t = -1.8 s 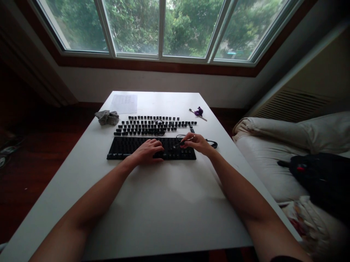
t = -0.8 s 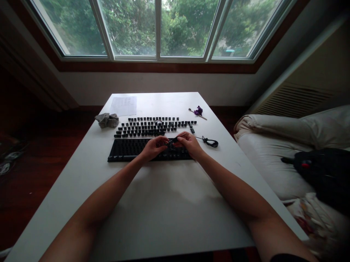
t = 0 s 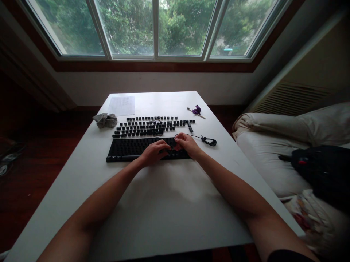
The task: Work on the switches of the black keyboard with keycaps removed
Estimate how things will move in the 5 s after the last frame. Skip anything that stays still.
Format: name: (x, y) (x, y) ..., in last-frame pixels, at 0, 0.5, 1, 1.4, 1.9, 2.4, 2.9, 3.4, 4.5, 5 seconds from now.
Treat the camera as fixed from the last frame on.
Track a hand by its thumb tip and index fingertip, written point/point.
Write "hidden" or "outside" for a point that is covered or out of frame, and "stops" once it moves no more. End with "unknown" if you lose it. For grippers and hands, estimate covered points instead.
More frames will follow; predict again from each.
wire keycap puller: (175, 145) (177, 142) (180, 142) (182, 137) (184, 135) (184, 134) (186, 131) (183, 137) (189, 140) (190, 139)
black keycap: (168, 149) (162, 138) (168, 128) (167, 130) (167, 129) hidden hidden hidden hidden hidden
left hand: (168, 154)/(171, 151) (163, 141)/(163, 138) (167, 131)/(169, 129) (167, 133)/(168, 131) (168, 132)/(169, 130) (174, 139)/(175, 138) (173, 141)/(174, 140) (175, 159)/(178, 148) (173, 159)/(179, 148) (177, 150)/(178, 145)
right hand: (174, 140)/(176, 139) (175, 140)/(176, 139) (178, 140)/(179, 139) (186, 133)/(187, 133) (188, 133)/(188, 131) (189, 130)/(188, 132) (184, 133)/(181, 134) (183, 139)/(182, 138) (188, 147)/(187, 145) (188, 143)/(188, 141)

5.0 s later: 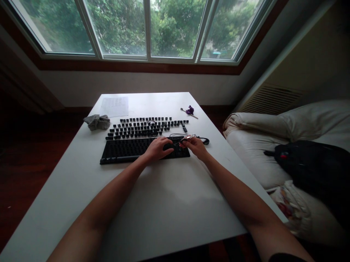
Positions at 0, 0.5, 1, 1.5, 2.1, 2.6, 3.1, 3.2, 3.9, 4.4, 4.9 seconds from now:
black keycap: (179, 144) (175, 141) (176, 145) (177, 149) (168, 135) (166, 129) (166, 130) (165, 130) hidden hidden hidden
left hand: (173, 150)/(173, 145) (173, 145)/(173, 141) (174, 148)/(178, 142) (176, 151)/(179, 149) (169, 138)/(170, 135) (166, 132)/(167, 131) (166, 133)/(166, 131) (165, 133)/(166, 131) (175, 145)/(176, 144) (176, 150)/(178, 147) (176, 150)/(177, 147)
right hand: (184, 143)/(183, 141) (184, 139)/(185, 139) (183, 138)/(185, 139) (182, 140)/(184, 140) (185, 139)/(187, 139) (191, 137)/(192, 137) (190, 137)/(192, 138) (190, 137)/(191, 138) (187, 140)/(187, 140) (185, 148)/(185, 147) (187, 149)/(185, 149)

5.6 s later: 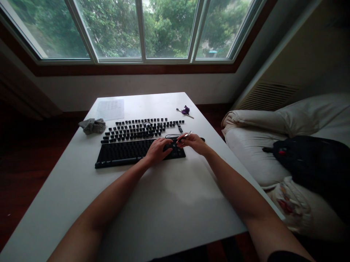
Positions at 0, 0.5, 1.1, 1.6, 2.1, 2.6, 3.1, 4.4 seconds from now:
black keycap: (177, 143) (174, 145) (175, 147) (167, 139) (165, 129) (165, 130) (164, 130) hidden
left hand: (171, 150)/(173, 143) (171, 149)/(175, 143) (173, 152)/(177, 149) (168, 142)/(169, 139) (164, 132)/(165, 130) (164, 133)/(165, 132) (164, 134)/(164, 132) (171, 143)/(170, 140)
right hand: (182, 141)/(179, 139) (179, 138)/(178, 138) (176, 140)/(178, 140) (179, 139)/(181, 139) (182, 137)/(183, 138) (182, 137)/(184, 138) (183, 135)/(183, 137) (182, 150)/(178, 149)

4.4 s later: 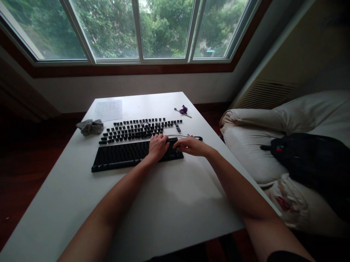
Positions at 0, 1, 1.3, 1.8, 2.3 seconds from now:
wire keycap puller: (182, 144) (184, 136) (181, 137) (180, 139) (181, 141)
black keycap: (174, 149) (177, 140) (175, 143) (175, 143) (176, 146)
left hand: (169, 143)/(168, 140) (173, 146)/(176, 142) (173, 147)/(177, 141) (174, 150)/(178, 147) (174, 150)/(178, 148)
right hand: (180, 149)/(175, 149) (182, 138)/(179, 137) (180, 136)/(179, 137) (177, 138)/(179, 139) (177, 139)/(179, 140)

